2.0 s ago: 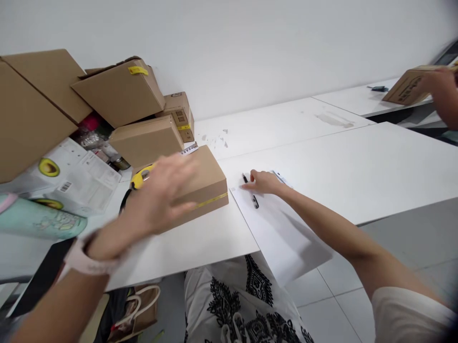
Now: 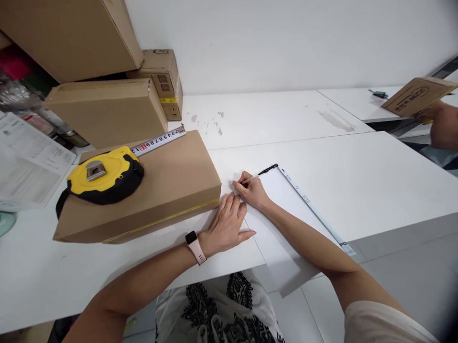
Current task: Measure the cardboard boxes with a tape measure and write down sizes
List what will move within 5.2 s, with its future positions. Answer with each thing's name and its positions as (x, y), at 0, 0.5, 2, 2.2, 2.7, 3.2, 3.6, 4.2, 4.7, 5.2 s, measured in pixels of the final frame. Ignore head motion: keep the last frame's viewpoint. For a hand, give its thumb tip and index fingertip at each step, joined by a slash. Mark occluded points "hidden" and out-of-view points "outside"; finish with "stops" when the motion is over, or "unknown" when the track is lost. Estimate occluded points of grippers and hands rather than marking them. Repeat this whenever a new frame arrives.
black and clear pen: (256, 175) (256, 175) (258, 174) (257, 174) (257, 174) (260, 173) (258, 173) (259, 173) (264, 172) (239, 198)
right hand: (233, 182)/(240, 186) (233, 183)/(240, 186) (236, 182)/(242, 185) (236, 182)/(242, 186) (237, 182)/(242, 185) (238, 181)/(243, 185) (238, 182)/(243, 185) (238, 181)/(243, 185) (239, 177)/(244, 181) (242, 181)/(230, 173)

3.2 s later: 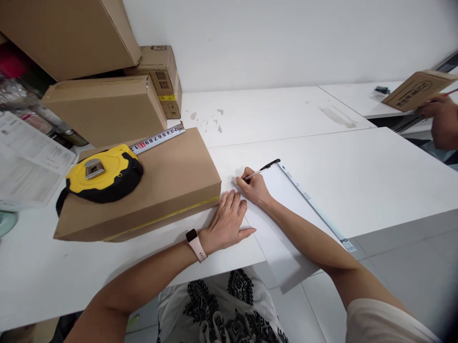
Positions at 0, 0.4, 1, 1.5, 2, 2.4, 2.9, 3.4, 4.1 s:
yellow and black tape measure: (104, 173) (104, 173) (104, 173) (104, 173) (104, 173) (107, 174) (60, 225) (6, 270) outside
black and clear pen: (260, 171) (258, 170) (259, 170) (264, 170) (239, 196) stops
right hand: (237, 179)/(243, 183) (238, 180)/(243, 183) (238, 179)/(243, 182) (239, 175)/(244, 179) (242, 178)/(229, 171) (235, 163)/(231, 151) (216, 174)/(213, 162) (225, 180)/(213, 176) (181, 136)/(197, 145)

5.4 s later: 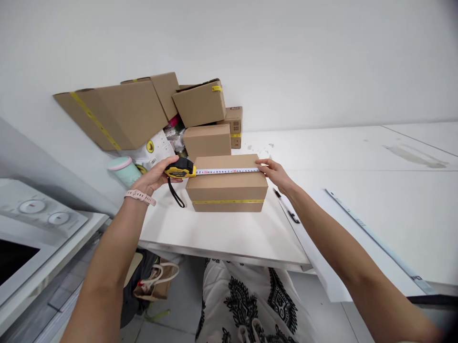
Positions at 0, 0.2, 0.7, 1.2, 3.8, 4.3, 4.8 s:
yellow and black tape measure: (180, 169) (177, 167) (171, 166) (173, 167) hidden hidden (173, 229)
right hand: (257, 167)/(256, 164) (255, 168)/(253, 163) (253, 169)/(251, 163) (253, 168)/(252, 164) (240, 160)/(243, 164) (263, 143)/(252, 149) (267, 186)/(257, 191)

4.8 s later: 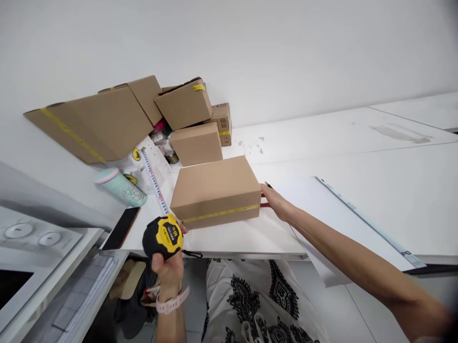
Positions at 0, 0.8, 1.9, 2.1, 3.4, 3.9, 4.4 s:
cardboard box with yellow tape stripe: (216, 192) (220, 178) stops
yellow and black tape measure: (163, 237) (213, 235) (254, 231) (256, 230) (263, 250) (253, 231) (239, 215)
black and clear pen: (268, 186) (268, 186) (268, 186) (268, 186) (268, 186) (268, 186) (280, 183)
left hand: (152, 252)/(160, 224) (208, 249)/(209, 216) (259, 236)/(243, 209) (259, 237)/(246, 207) (266, 278)/(249, 218) (250, 245)/(258, 217) (236, 224)/(245, 206)
right hand: (256, 182)/(247, 187) (243, 150)/(240, 145) (227, 148)/(222, 149) (227, 149)/(224, 150) (291, 161)/(292, 158) (277, 196)/(277, 199) (280, 194)/(275, 188)

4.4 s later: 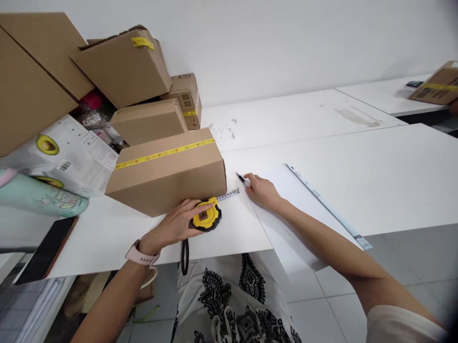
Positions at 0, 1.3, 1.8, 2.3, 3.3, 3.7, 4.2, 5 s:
black and clear pen: (245, 181) (271, 176) (269, 175) (268, 173) stops
left hand: (201, 227)/(211, 205) (275, 234)/(267, 203) stops
right hand: (250, 186)/(245, 179) (249, 171)/(252, 176) (247, 177)/(254, 178) (248, 180)/(252, 180) stops

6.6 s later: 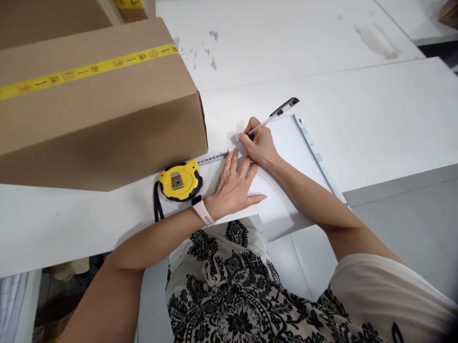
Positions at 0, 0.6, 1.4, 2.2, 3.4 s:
cardboard box with yellow tape stripe: (98, 105) (98, 105) (98, 105) (98, 105) (120, 146)
yellow and black tape measure: (180, 181) (180, 181) (180, 181) (185, 178) outside
black and clear pen: (269, 119) (270, 120) (260, 143) (245, 147) (245, 147)
left hand: (264, 196)/(256, 164) (265, 196)/(256, 164) (264, 195)/(254, 164) (198, 186)/(174, 163) outside
right hand: (239, 135)/(245, 136) (238, 134)/(242, 134) (256, 126)/(243, 123) (256, 124)/(246, 118) (204, 120)/(204, 99)

